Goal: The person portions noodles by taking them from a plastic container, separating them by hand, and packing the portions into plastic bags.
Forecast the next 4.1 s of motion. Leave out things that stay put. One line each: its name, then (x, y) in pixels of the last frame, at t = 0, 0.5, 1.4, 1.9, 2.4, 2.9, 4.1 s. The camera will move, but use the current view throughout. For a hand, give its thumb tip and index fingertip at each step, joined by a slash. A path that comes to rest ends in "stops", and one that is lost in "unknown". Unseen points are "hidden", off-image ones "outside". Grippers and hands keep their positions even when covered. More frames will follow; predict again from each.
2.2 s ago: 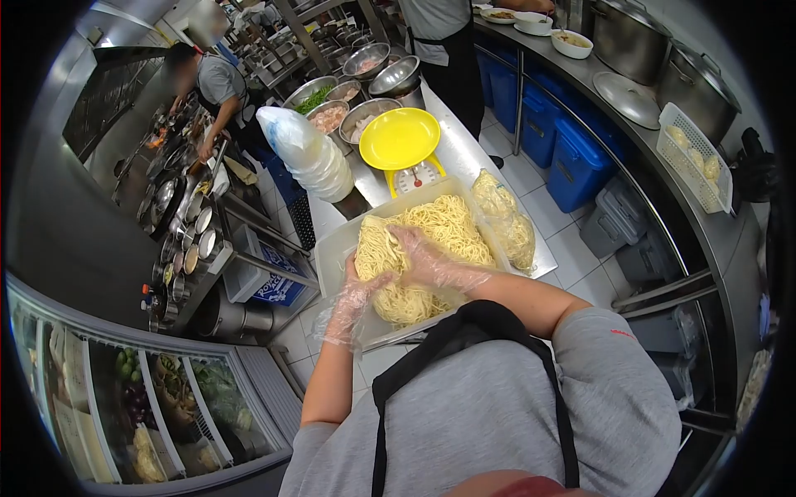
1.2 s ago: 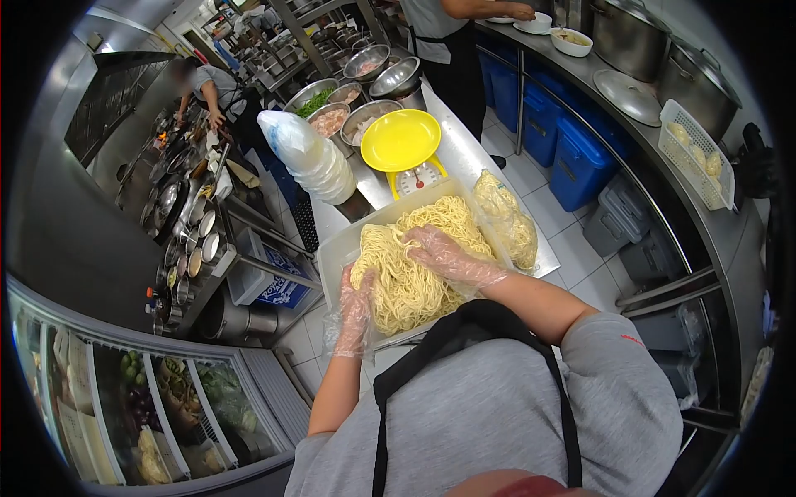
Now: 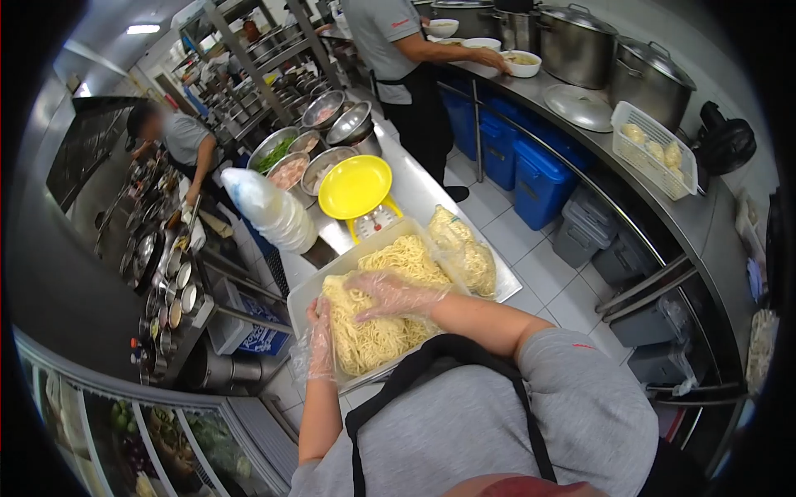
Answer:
clump of yellow noodles: (346, 308) (349, 304) (347, 292) (340, 303) (353, 295) (351, 295) (338, 302)
left hand: (327, 301)/(321, 300) (336, 303)/(324, 295) (356, 310)/(339, 278) (331, 301)/(308, 292) (352, 309)/(340, 283) (349, 307)/(341, 284) (370, 341)/(339, 295)
right hand: (361, 321)/(349, 285) (362, 323)/(352, 294) (356, 312)/(342, 274) (356, 310)/(347, 277) (351, 313)/(346, 267) (351, 311)/(348, 267) (377, 336)/(348, 296)

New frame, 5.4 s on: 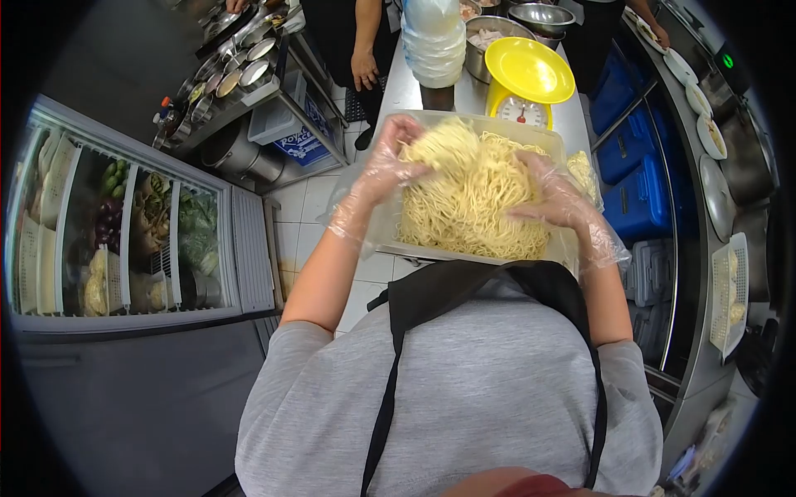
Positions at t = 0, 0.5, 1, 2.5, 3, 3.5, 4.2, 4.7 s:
clump of yellow noodles: (444, 149) (485, 166) (506, 151) (487, 172) (451, 155) (484, 166) (495, 188) (483, 191)
left hand: (434, 167)/(417, 127) (452, 193)/(443, 140) (463, 149)/(460, 125) (464, 204)/(461, 159) (451, 159)/(434, 125) (463, 189)/(451, 144) (482, 204)/(475, 148) (452, 199)/(453, 164)
right hand: (507, 210)/(512, 152) (472, 193)/(475, 152) (465, 170)/(466, 140) (492, 196)/(488, 148) (468, 209)/(460, 173) (463, 195)/(475, 140) (477, 208)/(480, 170) (482, 197)/(486, 163)

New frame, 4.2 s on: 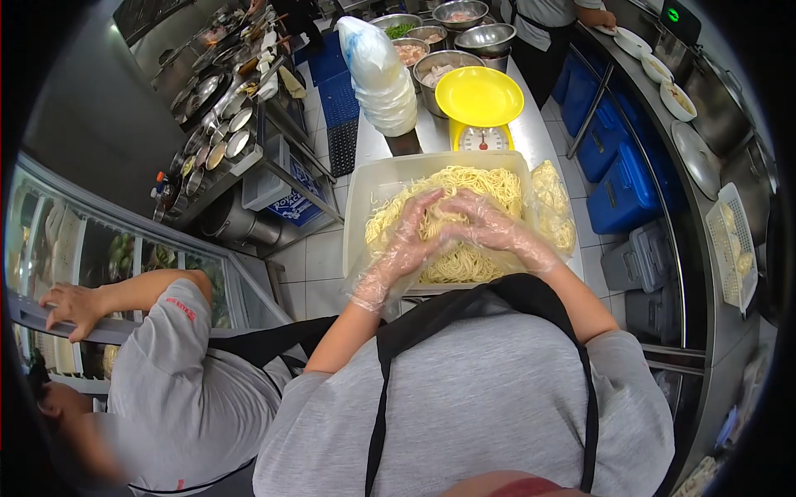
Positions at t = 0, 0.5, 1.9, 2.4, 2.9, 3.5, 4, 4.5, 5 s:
empty clear plastic bag with blue print: hidden hidden (341, 40) outside (458, 192) (461, 201) (452, 197) (406, 190) (394, 190)
left hand: (451, 236)/(434, 186) (425, 237)/(419, 205) (448, 248)/(424, 196) (447, 244)/(415, 188) (423, 186)/(387, 141) (422, 224)/(417, 193) (406, 223)/(425, 208) (383, 214)/(387, 180) (390, 219)/(384, 188)
right hand: (446, 241)/(445, 205) (449, 230)/(448, 197) (384, 41)/(392, 37) outside (491, 139)/(481, 150) (502, 158)/(485, 154) (480, 189)/(482, 167) (513, 228)/(519, 198) (568, 217)/(568, 201)

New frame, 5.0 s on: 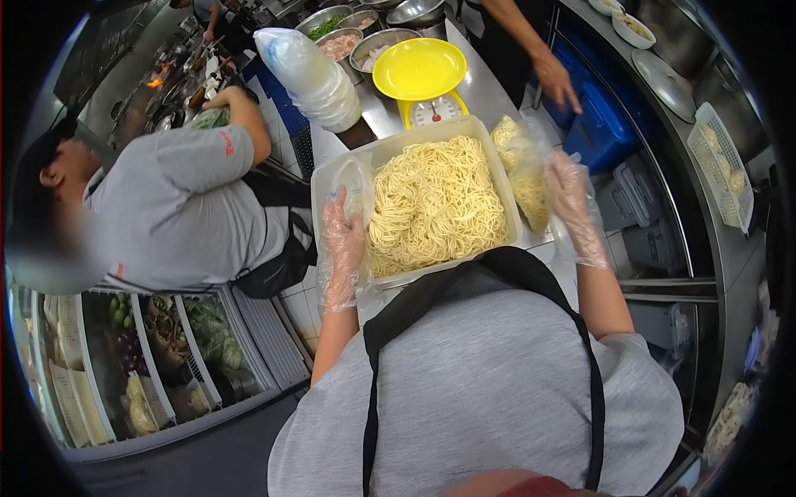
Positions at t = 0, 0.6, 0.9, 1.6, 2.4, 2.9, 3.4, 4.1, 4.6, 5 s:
empty clear plastic bag with blue print: (347, 189) (342, 195) (345, 194) (344, 192) (346, 175) (317, 201) stops
clear plastic bag of noodles: (532, 189) (410, 55) (405, 70) (400, 76) (419, 67) (426, 181) (451, 180) (453, 169) (434, 185) (440, 160)
few loose noodle strands: hidden hidden hidden hidden hidden hidden hidden (434, 10) (415, 160) hidden
left hand: (356, 216)/(342, 187) (355, 217)/(342, 189) (355, 218)/(342, 190) (358, 218)/(343, 190) (350, 177)/(344, 173) (401, 151)/(404, 133) (453, 163)/(449, 117) (435, 146)/(433, 110) (414, 119)/(422, 98) (394, 114)/(407, 89)
right hand: (538, 171)/(535, 155) (421, 23)/(416, 24) (403, 49)/(401, 43) (411, 71)/(404, 47) (415, 16)/(413, 14) (443, 136)/(443, 131) (469, 164)/(461, 154) outside (423, 162)/(410, 135) (488, 124)/(489, 105)

